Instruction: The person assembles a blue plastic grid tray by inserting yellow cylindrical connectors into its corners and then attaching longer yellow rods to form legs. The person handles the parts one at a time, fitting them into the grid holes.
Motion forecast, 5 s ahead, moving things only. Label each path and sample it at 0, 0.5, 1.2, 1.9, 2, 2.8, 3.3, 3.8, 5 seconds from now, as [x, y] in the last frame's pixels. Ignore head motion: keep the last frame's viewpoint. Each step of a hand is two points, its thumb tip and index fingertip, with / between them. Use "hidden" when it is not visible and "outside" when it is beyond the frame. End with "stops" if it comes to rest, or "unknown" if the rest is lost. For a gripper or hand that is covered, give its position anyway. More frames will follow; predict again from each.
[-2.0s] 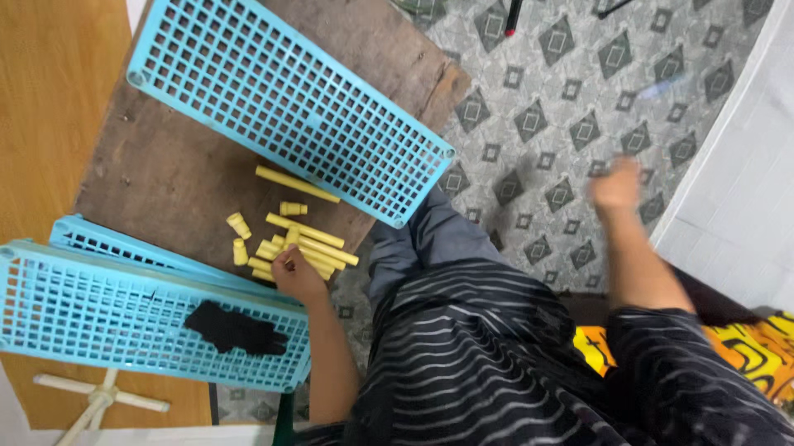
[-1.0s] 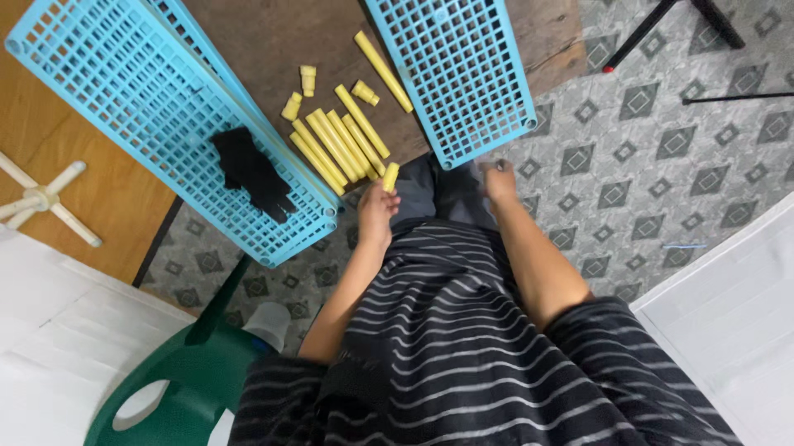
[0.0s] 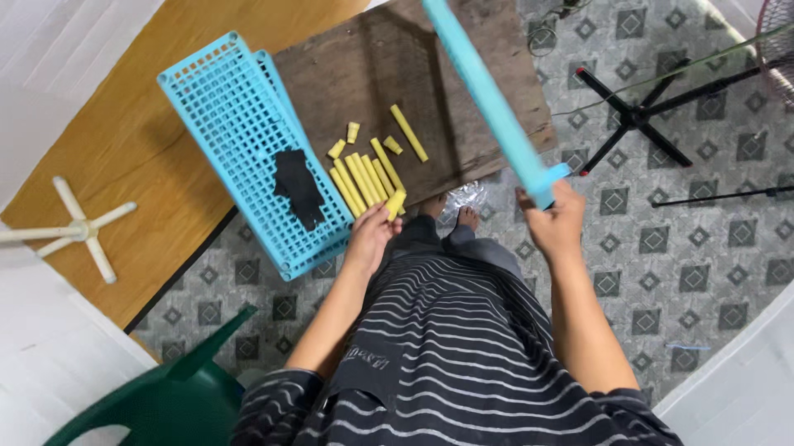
blue plastic grid tray: [484, 93] [451, 159] [458, 185] [457, 194] [459, 196] [458, 192] [454, 195] [452, 196] [436, 216]
short yellow connector: [395, 203] [401, 233] [514, 239] [530, 241] [536, 243] [514, 272] [505, 272] [499, 270] [462, 269]
left hand: [383, 212]/[392, 204] [388, 242]/[402, 225] [500, 255]/[502, 210] [495, 273]/[487, 206] [489, 274]/[481, 209] [478, 279]/[495, 234] [483, 277]/[496, 235] [477, 272]/[485, 238] [464, 155]/[454, 147]
right hand: [523, 202]/[524, 194] [439, 260]/[450, 235] [423, 279]/[432, 249] [524, 250]/[517, 229] [530, 252]/[524, 231] [504, 282]/[506, 260] [490, 281]/[497, 257] [486, 280]/[491, 257] [454, 279]/[451, 260]

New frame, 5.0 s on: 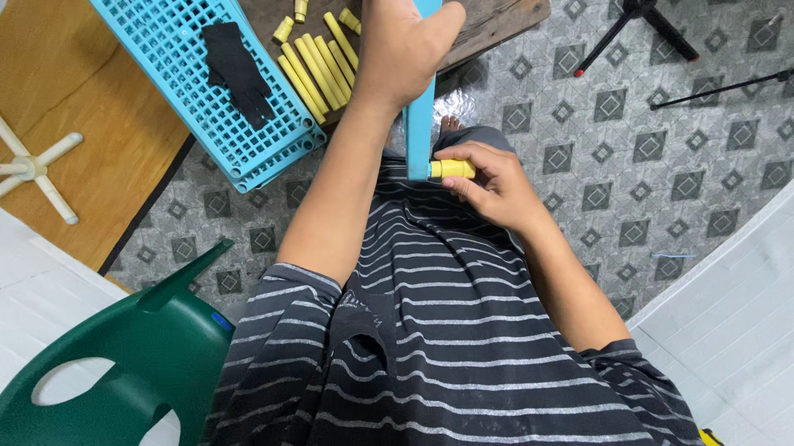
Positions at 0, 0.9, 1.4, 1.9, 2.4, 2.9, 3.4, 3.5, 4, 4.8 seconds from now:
blue plastic grid tray: [421, 105] [409, 86] [407, 86] [419, 74] [433, 60] [445, 63] [454, 28] [452, 32] [443, 12] [454, 4]
short yellow connector: [453, 168] [447, 165] [440, 164] [447, 167] [446, 168] [444, 173] [457, 191] [460, 198] [454, 186] [438, 155]
left hand: [453, 9]/outside outside outside unknown
right hand: [443, 181]/[440, 160] [437, 179]/[435, 160] [428, 176]/[431, 160] [455, 173]/[462, 161] [443, 186]/[458, 167] [449, 178]/[459, 170] [494, 151]/[465, 135] [569, 100]/[486, 107] [513, 25]/[460, 36] [438, 156]/[452, 148]

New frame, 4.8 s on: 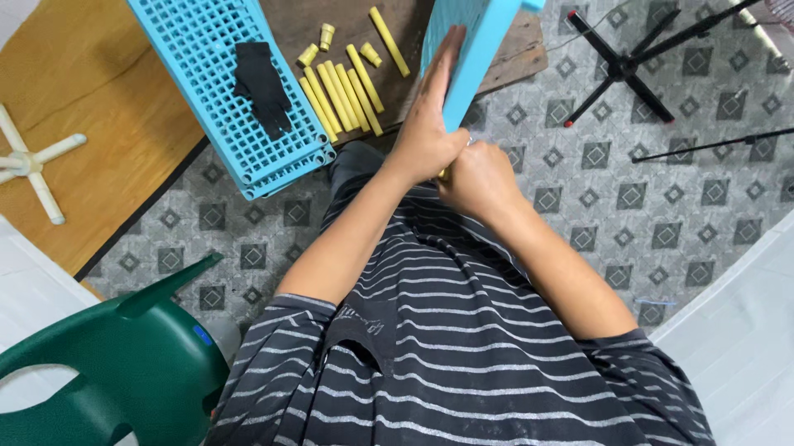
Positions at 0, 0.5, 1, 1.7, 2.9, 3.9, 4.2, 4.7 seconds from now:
blue plastic grid tray: [471, 43] [468, 31] outside [220, 40] [231, 57] [402, 58] [441, 45] [431, 46]
short yellow connector: [443, 175] [466, 196] [446, 161] [420, 111] [367, 102] [440, 195] [464, 185] [454, 187]
short yellow connector: [371, 55] [371, 55] [371, 55] [371, 55] hidden [410, 162] [416, 155] [407, 152]
left hand: [458, 123]/[456, 31] [461, 162]/[469, 89] [442, 116]/[411, 17] [314, 136]/[254, 94] [263, 114]/[229, 88] [398, 80]/[379, 36] [422, 128]/[394, 62] [428, 130]/[406, 69]
right hand: [443, 175]/[456, 170] outside/[472, 28] [505, 24]/outside [369, 187]/[344, 152] [375, 82]/[374, 70] [409, 148]/[400, 157] [416, 139]/[412, 148] [402, 143]/[406, 150]

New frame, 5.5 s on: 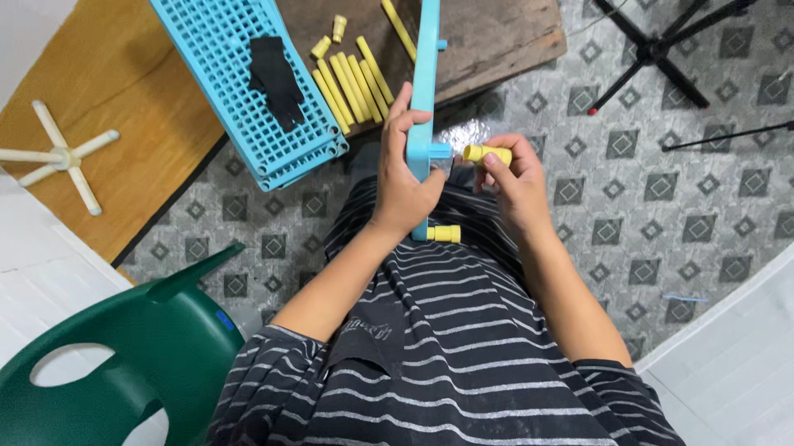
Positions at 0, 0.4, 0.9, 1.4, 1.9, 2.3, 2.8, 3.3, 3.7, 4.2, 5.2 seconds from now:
blue plastic grid tray: [426, 81] [429, 90] [435, 94] [436, 94] [433, 97] [430, 91] [444, 89] [440, 90] [433, 98] [431, 98] [427, 76]
short yellow connector: [488, 155] [480, 157] [472, 163] [461, 162] [466, 162] [459, 167] [471, 168] [474, 169] [470, 159] [464, 159] [556, 86]
left hand: [441, 162]/[427, 120] [441, 166]/[432, 121] [449, 173]/[445, 130] [453, 173]/[446, 134] [447, 177]/[441, 134] [458, 178]/[452, 129] [456, 179]/[463, 133] [447, 182]/[458, 136] [454, 173]/[444, 134] [447, 175]/[442, 134] [429, 186]/[421, 160]
right hand: [489, 157]/[487, 148] [471, 168]/[477, 144] [463, 177]/[471, 150] [457, 176]/[463, 152] [467, 185]/[486, 138] [491, 189]/[504, 149] [488, 168]/[503, 169] [470, 190]/[479, 175] [465, 178]/[464, 152] [461, 176]/[461, 151] [566, 78]/[542, 86]

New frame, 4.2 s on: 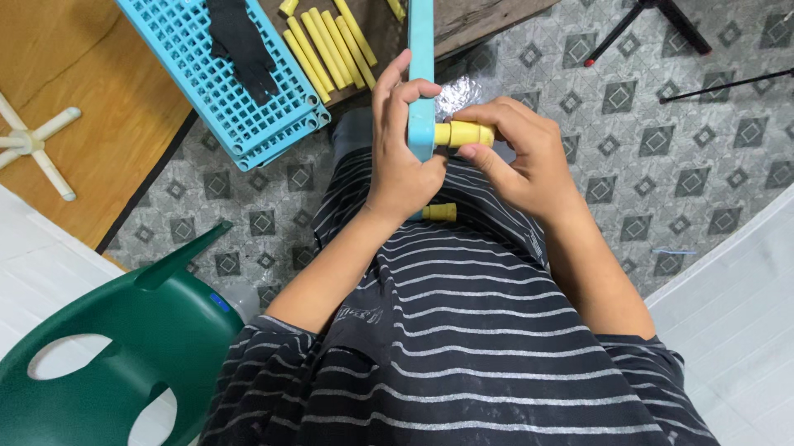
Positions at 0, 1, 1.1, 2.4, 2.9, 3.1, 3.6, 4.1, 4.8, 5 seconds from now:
blue plastic grid tray: [422, 52] [417, 24] [443, 10] outside outside outside outside outside outside outside
short yellow connector: [439, 212] [448, 202] [461, 195] [594, 70] [542, 82] hidden hidden hidden hidden hidden
short yellow connector: [465, 134] [564, 30] outside [478, 105] [678, 37] [653, 66] [628, 76] [551, 81] [530, 42] [481, 45]
left hand: [444, 143]/[437, 96] [424, 160]/[413, 131] [448, 171]/[443, 145] unknown
right hand: [460, 147]/[459, 117] [582, 19]/[552, 30] outside [477, 115]/[491, 83] [616, 46]/outside [595, 69]/outside [572, 97]/[623, 38] [528, 95]/[570, 22] [495, 68]/outside [508, 68]/[519, 20]

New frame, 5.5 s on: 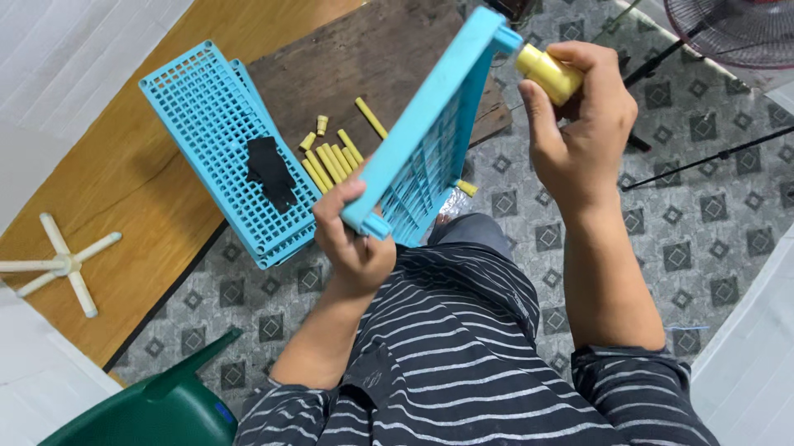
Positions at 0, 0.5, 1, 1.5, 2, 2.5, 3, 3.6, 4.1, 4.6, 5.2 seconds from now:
blue plastic grid tray: [424, 142] [476, 173] [431, 239] [371, 215] [388, 181] [397, 183] [401, 194] [456, 162] [420, 133] [409, 125] [420, 142]
short yellow connector: [466, 187] [455, 172] [442, 155] [430, 138] [422, 170] [420, 184] [429, 198] hidden hidden hidden [361, 122]
short yellow connector: [550, 73] [576, 86] [495, 164] [712, 91] [463, 243] [421, 255] [403, 266] [526, 203] [489, 140] [501, 110] [497, 138]
left hand: [371, 203]/[355, 186] [455, 281]/[425, 240] [464, 217]/[465, 132] [348, 191]/[325, 117] [375, 116]/[359, 71] [412, 103]/[412, 95] [427, 122]/[423, 123] [416, 124]/[415, 129] [296, 141]/[304, 147] [367, 254]/[365, 251] [325, 188]/[319, 178]
right hand: [529, 84]/[554, 63] [548, 94]/[568, 75] [473, 173]/[486, 145] [660, 115]/[692, 92] [455, 257]/[454, 230] [418, 267]/[414, 237] [395, 278]/[400, 253] [428, 249]/[443, 216] [428, 173]/[432, 171] [423, 157]/[429, 153] [422, 174]/[421, 170]

